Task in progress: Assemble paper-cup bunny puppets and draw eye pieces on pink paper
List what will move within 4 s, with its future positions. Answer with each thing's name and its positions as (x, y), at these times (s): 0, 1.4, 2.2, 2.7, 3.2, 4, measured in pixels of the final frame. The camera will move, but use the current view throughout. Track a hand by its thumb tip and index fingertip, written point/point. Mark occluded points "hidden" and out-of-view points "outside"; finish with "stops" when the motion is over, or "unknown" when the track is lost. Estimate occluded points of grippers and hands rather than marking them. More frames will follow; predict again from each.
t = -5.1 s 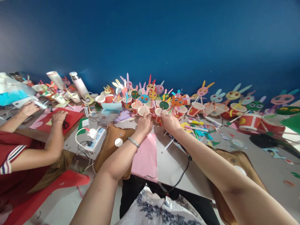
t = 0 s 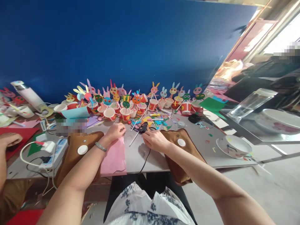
right hand: (146, 138)/(145, 138) (145, 133)/(147, 129) stops

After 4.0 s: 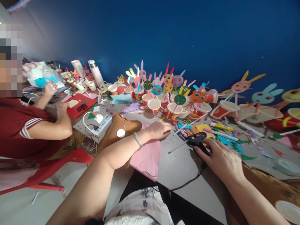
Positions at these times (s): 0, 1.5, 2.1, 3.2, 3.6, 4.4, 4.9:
green paper circle: hidden hidden hidden hidden hidden (173, 129) (161, 136)
left hand: (169, 132)/(166, 134) (158, 140)/(159, 134) (158, 132)/(159, 134) (160, 134)/(164, 136) (151, 134)/(154, 139) (167, 137)/(168, 129) (156, 135)/(154, 133)
right hand: (196, 145)/(202, 143) (203, 145)/(200, 146) (194, 149)/(194, 147) (183, 121)/(185, 119) (189, 123)/(189, 119) (178, 128)/(181, 132) (170, 131)/(173, 134)

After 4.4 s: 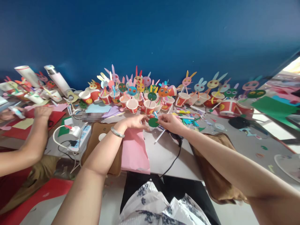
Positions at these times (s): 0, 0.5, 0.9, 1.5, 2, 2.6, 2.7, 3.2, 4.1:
green paper circle: (153, 122) (145, 131) (148, 130) (153, 132) (150, 144) (148, 147) (148, 147) (152, 147) (151, 141)
pink paper sheet: (135, 151) (135, 151) (135, 151) (135, 151) (135, 151) (128, 145) (128, 145) (135, 150) (137, 152)
left hand: (150, 130)/(149, 124) (140, 132)/(139, 131) (146, 131)/(145, 133) (154, 127)/(152, 129) (145, 137)/(142, 135) (128, 129)/(134, 132) (129, 130)/(135, 133) (139, 132)/(143, 132) (154, 140)/(152, 136)
right hand: (157, 120)/(159, 123) (151, 125)/(154, 127) (155, 130)/(153, 134) (161, 135)/(156, 135) (155, 146)/(158, 150) (155, 151)/(155, 155) (155, 151)/(155, 155) (155, 149)/(158, 154) (158, 143)/(157, 146)

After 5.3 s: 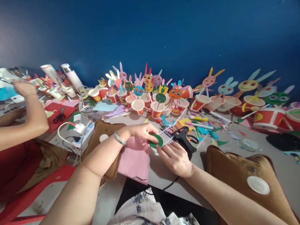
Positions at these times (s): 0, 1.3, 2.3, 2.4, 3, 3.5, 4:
left hand: (162, 144)/(152, 141) (163, 132)/(153, 136) (164, 136)/(151, 140) (163, 139)/(151, 141) (162, 143)/(152, 141) (162, 143)/(153, 140) (162, 140)/(152, 140)

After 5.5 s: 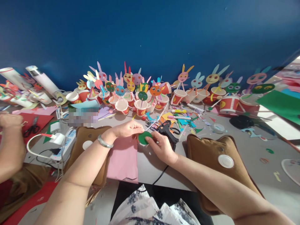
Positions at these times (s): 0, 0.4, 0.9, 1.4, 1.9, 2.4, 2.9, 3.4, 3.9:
green paper circle: (145, 137) (147, 135) (144, 135) (138, 144) (131, 144) (131, 142) (132, 144) stops
left hand: (147, 131)/(139, 137) (145, 137)/(142, 137) (144, 132)/(144, 134) (142, 142)/(139, 141) (134, 142)/(134, 140) (133, 139)/(133, 138) (132, 140)/(134, 139) stops
right hand: (146, 137)/(151, 142) (151, 131)/(153, 142) (149, 135)/(152, 143) (142, 144)/(146, 147) (140, 153)/(142, 155) (143, 159)/(142, 161) (153, 167)/(150, 167) (167, 174)/(156, 171) (173, 171)/(168, 161)

